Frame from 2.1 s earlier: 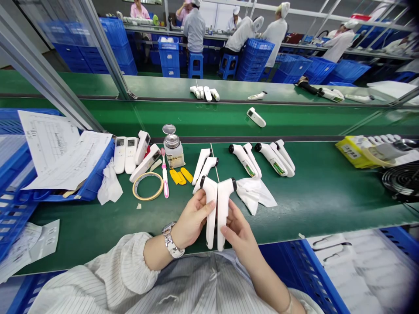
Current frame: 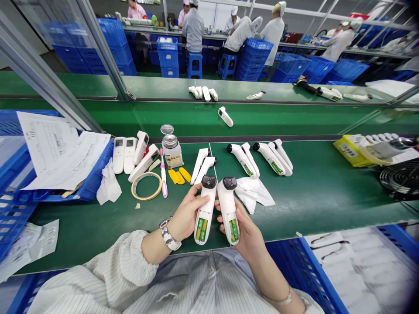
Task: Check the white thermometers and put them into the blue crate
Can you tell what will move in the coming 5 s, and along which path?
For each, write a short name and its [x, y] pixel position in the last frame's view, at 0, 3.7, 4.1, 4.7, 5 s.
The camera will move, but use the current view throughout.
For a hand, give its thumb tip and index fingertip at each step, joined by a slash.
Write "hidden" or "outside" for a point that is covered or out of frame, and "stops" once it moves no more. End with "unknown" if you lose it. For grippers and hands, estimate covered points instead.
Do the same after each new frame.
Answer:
white infrared thermometer: [225, 117] hidden [217, 188] [215, 194] [213, 194]
white infrared thermometer: [268, 158] [268, 158] [268, 158] [273, 180] [231, 195]
right hand: [236, 208]/[228, 196] [330, 208]/[325, 200] [261, 164]/[266, 156] [263, 191]/[261, 180] [233, 201]/[222, 199]

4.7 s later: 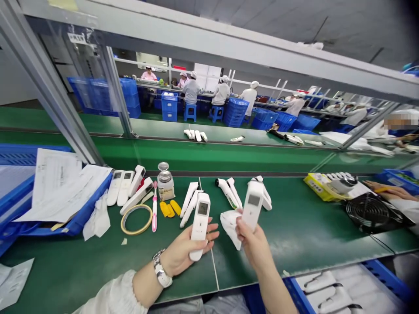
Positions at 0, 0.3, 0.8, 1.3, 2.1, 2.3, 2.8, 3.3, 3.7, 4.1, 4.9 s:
white infrared thermometer: [251, 212] [216, 228] [212, 229] [214, 231] [214, 231] [215, 231] [216, 228] [207, 227] [213, 229] [216, 233] [217, 236]
left hand: [208, 244]/[210, 222] [209, 241]/[212, 227] [209, 242]/[211, 227] [210, 244]/[212, 229] [210, 246]/[212, 230] [210, 246]/[212, 230] [209, 239]/[208, 222] [195, 223]/[198, 213] [205, 230]/[206, 215] [208, 234]/[208, 220] [202, 227]/[206, 215]
right hand: [241, 222]/[240, 213] [216, 232]/[207, 231] [211, 238]/[206, 227] [207, 250]/[207, 232] [207, 250]/[206, 234] [208, 249]/[208, 234] [212, 243]/[211, 230] [207, 244]/[210, 224] [210, 244]/[214, 220] [210, 244]/[212, 224] [223, 236]/[216, 225]

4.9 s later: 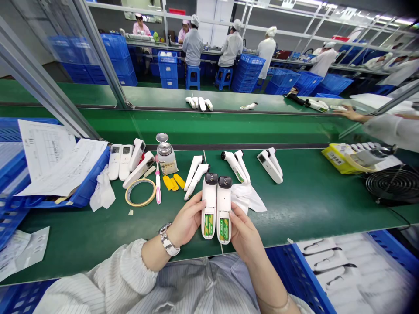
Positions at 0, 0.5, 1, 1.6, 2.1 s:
white infrared thermometer: [209, 206] [203, 205] [205, 207] [213, 207] [229, 252]
white infrared thermometer: [224, 209] [226, 213] [227, 206] [227, 223] [217, 208]
left hand: [208, 201]/[212, 189] [204, 198]/[206, 186] [210, 203]/[212, 191] [215, 222]/[219, 202] [215, 237]/[244, 239]
right hand: [230, 210]/[223, 199] [230, 211]/[223, 201] [231, 212]/[234, 193] [226, 214]/[220, 207] [223, 223]/[213, 218]

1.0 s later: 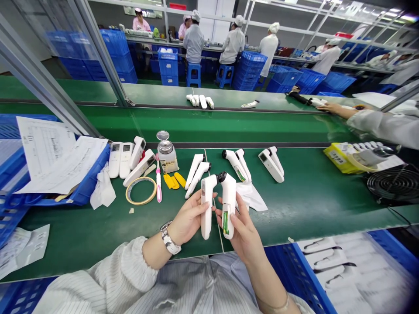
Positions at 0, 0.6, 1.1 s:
white infrared thermometer: [207, 206] [215, 206] [230, 251]
white infrared thermometer: [228, 205] [228, 222] [219, 207]
left hand: [211, 202]/[214, 190] [217, 221]/[221, 201] [216, 236]/[245, 238]
right hand: [233, 211]/[235, 193] [227, 213]/[221, 206] [225, 222]/[214, 217]

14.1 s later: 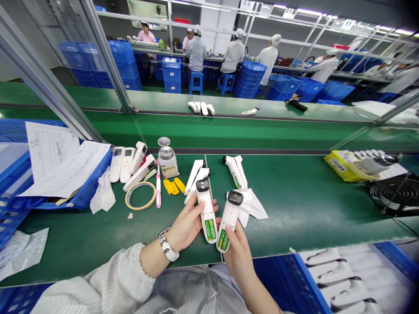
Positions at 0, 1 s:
white infrared thermometer: [206, 210] [209, 221]
left hand: [205, 203]/[207, 192] [212, 210]/[213, 203]

